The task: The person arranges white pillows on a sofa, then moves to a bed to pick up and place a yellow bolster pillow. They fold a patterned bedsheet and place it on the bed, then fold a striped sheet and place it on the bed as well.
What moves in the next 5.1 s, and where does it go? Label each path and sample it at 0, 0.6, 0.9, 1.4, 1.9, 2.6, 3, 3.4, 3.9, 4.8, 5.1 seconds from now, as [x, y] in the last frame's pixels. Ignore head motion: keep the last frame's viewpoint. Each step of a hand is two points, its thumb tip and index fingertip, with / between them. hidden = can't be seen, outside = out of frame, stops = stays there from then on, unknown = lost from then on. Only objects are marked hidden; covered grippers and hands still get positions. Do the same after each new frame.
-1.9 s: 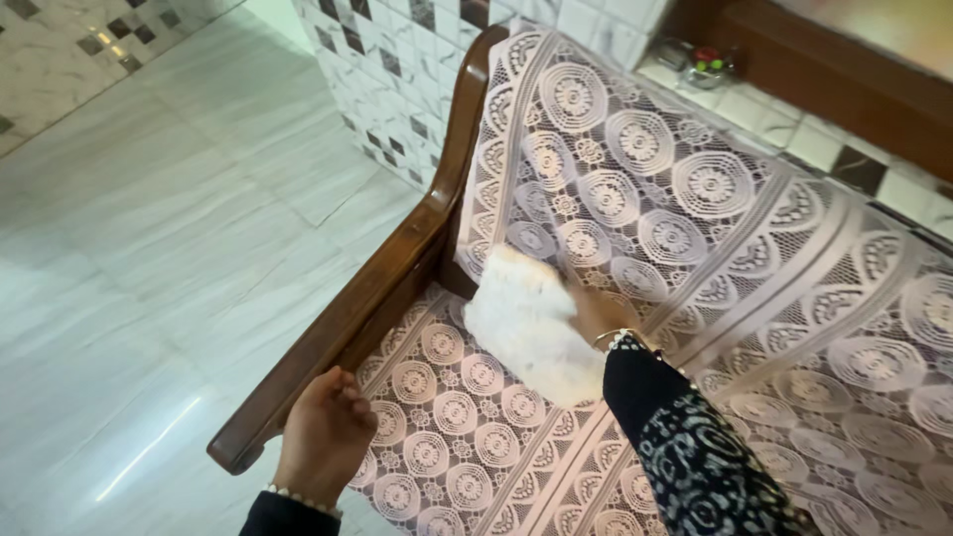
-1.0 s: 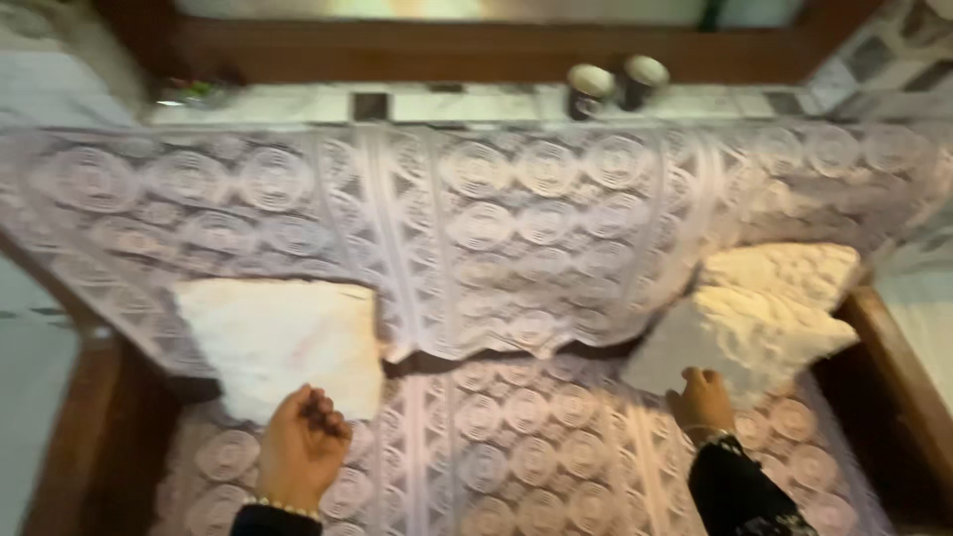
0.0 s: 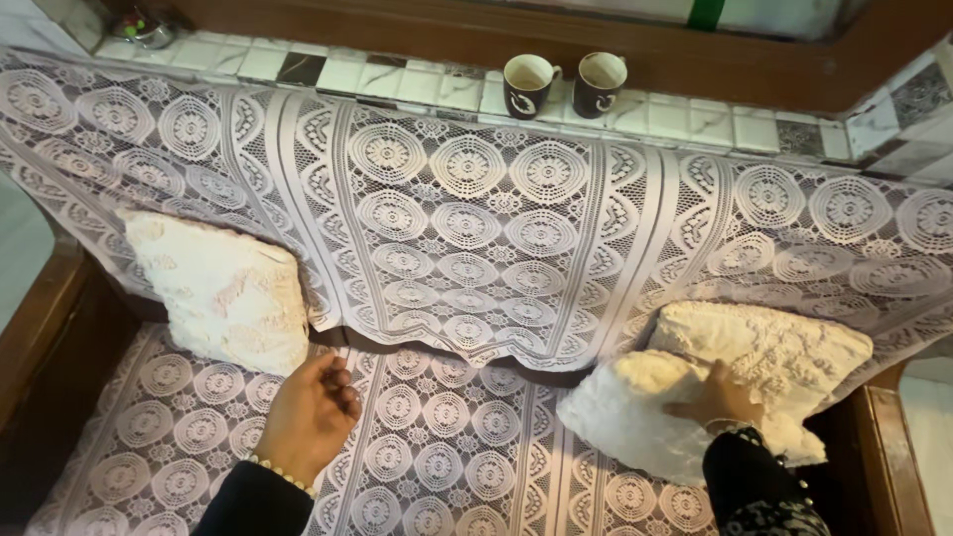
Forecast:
white textured frilly cushion: [677, 420] [665, 441] [593, 490] [490, 411] [116, 215] stops
left hand: [325, 356]/[329, 368] [330, 356]/[336, 368] [264, 390]/[270, 405] [196, 494]/[206, 506] [192, 416]/[202, 429] [214, 334]/[218, 346] [187, 280]/[190, 293] [166, 261]/[166, 275] [194, 281]/[199, 293] [234, 229]/[237, 240] [248, 199]/[250, 210]
right hand: [659, 408]/[711, 362] [658, 454]/[668, 406] [622, 446]/[633, 401] [496, 369]/[508, 309] [555, 387]/[560, 357] [581, 419]/[581, 413] [582, 404]/[583, 393] [585, 404]/[580, 388] [675, 292]/[657, 294] [691, 279]/[670, 275] [801, 254]/[776, 254]

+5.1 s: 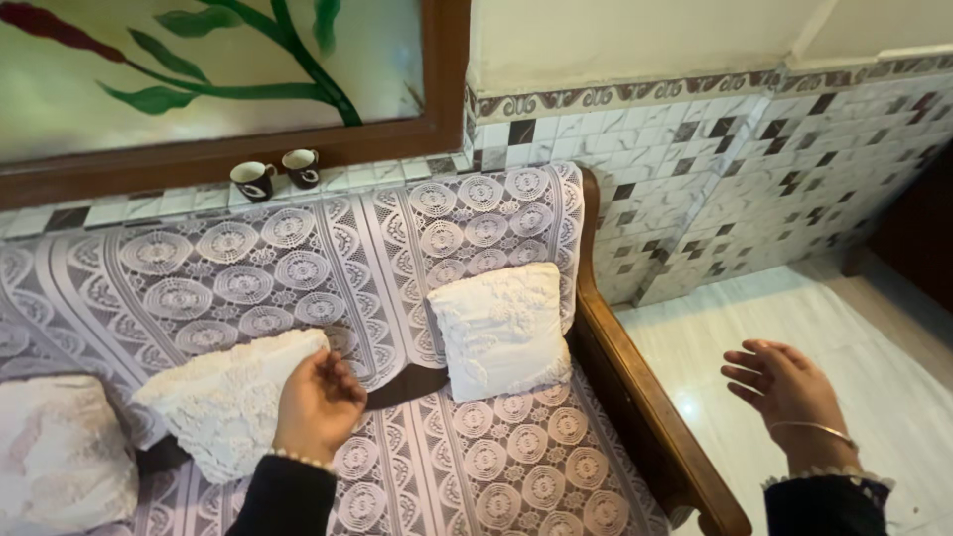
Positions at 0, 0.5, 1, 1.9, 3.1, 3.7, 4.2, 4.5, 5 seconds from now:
left hand: [321, 352]/[326, 362] [345, 327]/[350, 337] [374, 282]/[380, 289] [404, 248]/[408, 255] [494, 198]/[499, 205] [532, 178]/[537, 186] [506, 188]/[513, 194] [501, 186]/[508, 192] [499, 183]/[506, 189]
right hand: [760, 346]/[742, 346] [741, 330]/[727, 331] [737, 313]/[721, 317] [738, 296]/[724, 304] [786, 217]/[767, 222] [790, 179]/[772, 184] [816, 169]/[777, 179] [781, 169]/[759, 176] [777, 166]/[747, 175]

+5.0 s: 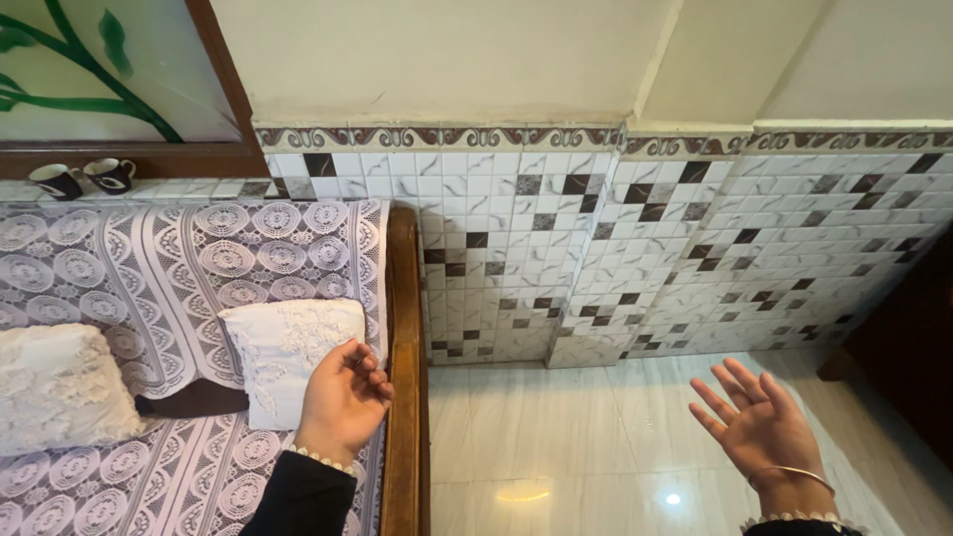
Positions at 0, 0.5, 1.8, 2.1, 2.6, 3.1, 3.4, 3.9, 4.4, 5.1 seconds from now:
left hand: [352, 344]/[359, 355] [354, 332]/[362, 342] [442, 183]/[456, 204] [483, 173]/[497, 194] [560, 143]/[574, 163] [647, 128]/[656, 145] [684, 111]/[692, 126] [747, 96]/[756, 108] [795, 107]/[802, 119] [802, 141]/[809, 148]
right hand: [763, 373]/[727, 362] [766, 341]/[737, 334] [709, 299]/[702, 300] [734, 290]/[723, 293] [785, 290]/[768, 291] [883, 267]/[862, 268] [901, 245]/[882, 246] [924, 253]/[908, 257] [937, 293]/[921, 298] [918, 284]/[913, 305]

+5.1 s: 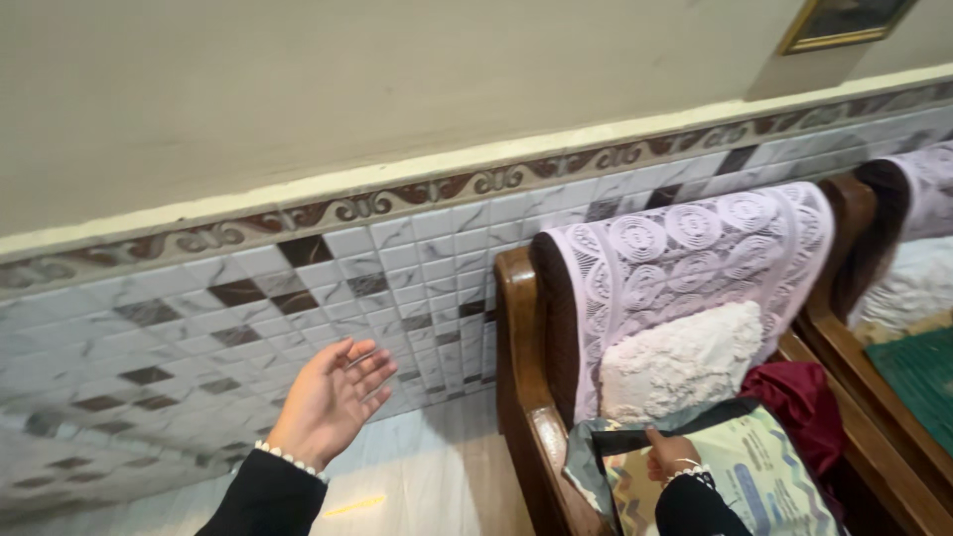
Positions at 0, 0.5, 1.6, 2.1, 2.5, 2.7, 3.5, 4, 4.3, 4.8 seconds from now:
pale yellow printed shopping bag: [722, 479] [738, 518] [728, 520] [710, 504] [652, 452] [630, 455] [641, 464] [653, 474] [671, 493] [633, 460]
maroon eyelet curtain: hidden hidden hidden hidden [596, 498] [581, 495] [574, 512] [624, 498] [655, 526] [606, 479]
left hand: [347, 343]/[367, 349] [366, 337]/[382, 347] [347, 341]/[364, 352] [375, 352]/[389, 364] [386, 342]/[403, 351] [355, 355]/[370, 366] [365, 353]/[380, 362] [354, 360]/[370, 369] [373, 357]/[388, 367] [400, 350]/[414, 361]
right hand: [645, 421]/[646, 455] [635, 465]/[647, 492] [609, 442]/[626, 449] [663, 385]/[670, 397] [630, 338]/[645, 359] [608, 367]/[631, 340] [568, 444]/[626, 381] [687, 406]/[681, 396] [763, 391]/[760, 387] [698, 373]/[702, 367]

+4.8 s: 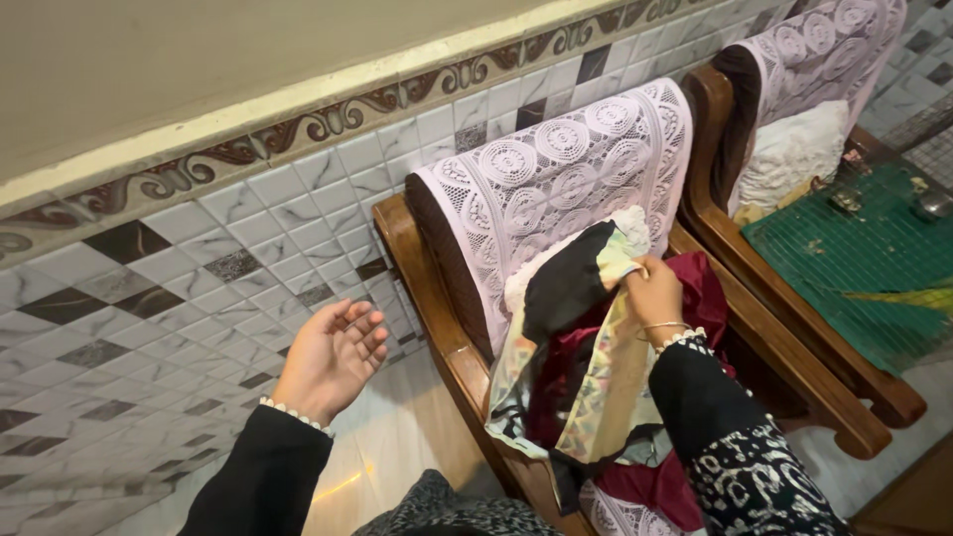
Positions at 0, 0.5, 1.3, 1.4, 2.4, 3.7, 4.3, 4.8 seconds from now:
pale yellow printed shopping bag: [584, 357] [600, 346] [604, 364] [601, 357] [641, 301] [676, 349] [668, 352] [670, 339]
maroon eyelet curtain: [563, 380] [581, 357] [584, 372] [580, 359] [619, 298] [654, 350] [658, 348] [653, 326]
left hand: [344, 302]/[361, 310] [365, 301]/[379, 310] [418, 270]/[432, 280] [429, 273]/[442, 284] [576, 272]/[568, 279] [565, 300]/[541, 284] [517, 278]/[522, 282] [512, 273]/[519, 283]
right hand: [627, 269]/[631, 263] [625, 322]/[659, 310] [663, 366]/[661, 387] [685, 364]/[676, 380] [661, 360]/[659, 382] [656, 355]/[665, 383] [707, 324]/[697, 339] [715, 330]/[704, 338]

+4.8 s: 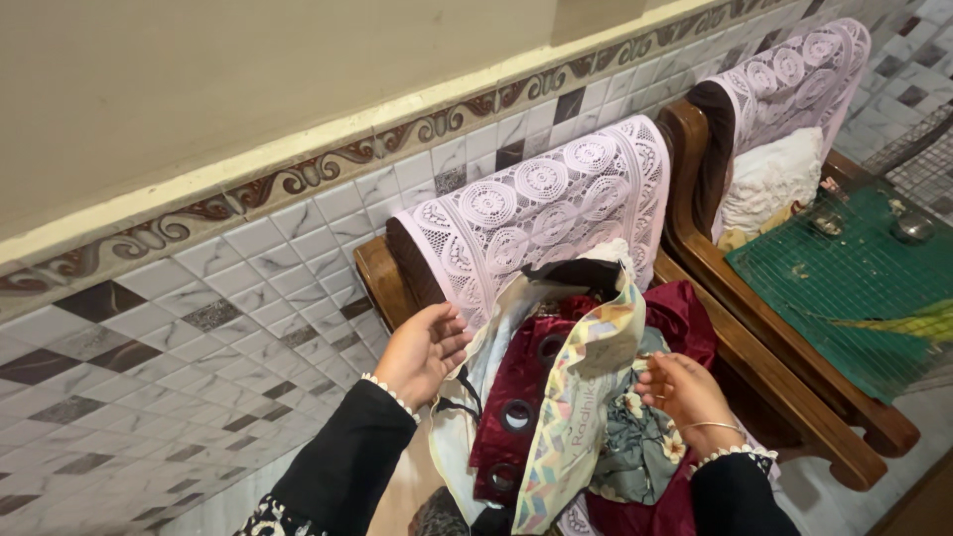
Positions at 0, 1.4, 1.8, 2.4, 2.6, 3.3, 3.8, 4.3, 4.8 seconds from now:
left hand: [443, 307]/[451, 316] [460, 297]/[467, 307] [463, 294]/[472, 304] [464, 289]/[471, 300] [465, 289]/[472, 300] [469, 288]/[476, 299] [479, 288]/[485, 299] [488, 292]/[493, 304] [560, 292]/[547, 258]
right hand: [660, 357]/[651, 364] [664, 387]/[657, 393] [669, 390]/[663, 397] [674, 391]/[665, 397] [673, 394]/[664, 400] [676, 397]/[666, 403] [680, 380]/[672, 387] [711, 361]/[702, 367] [654, 382]/[684, 354]

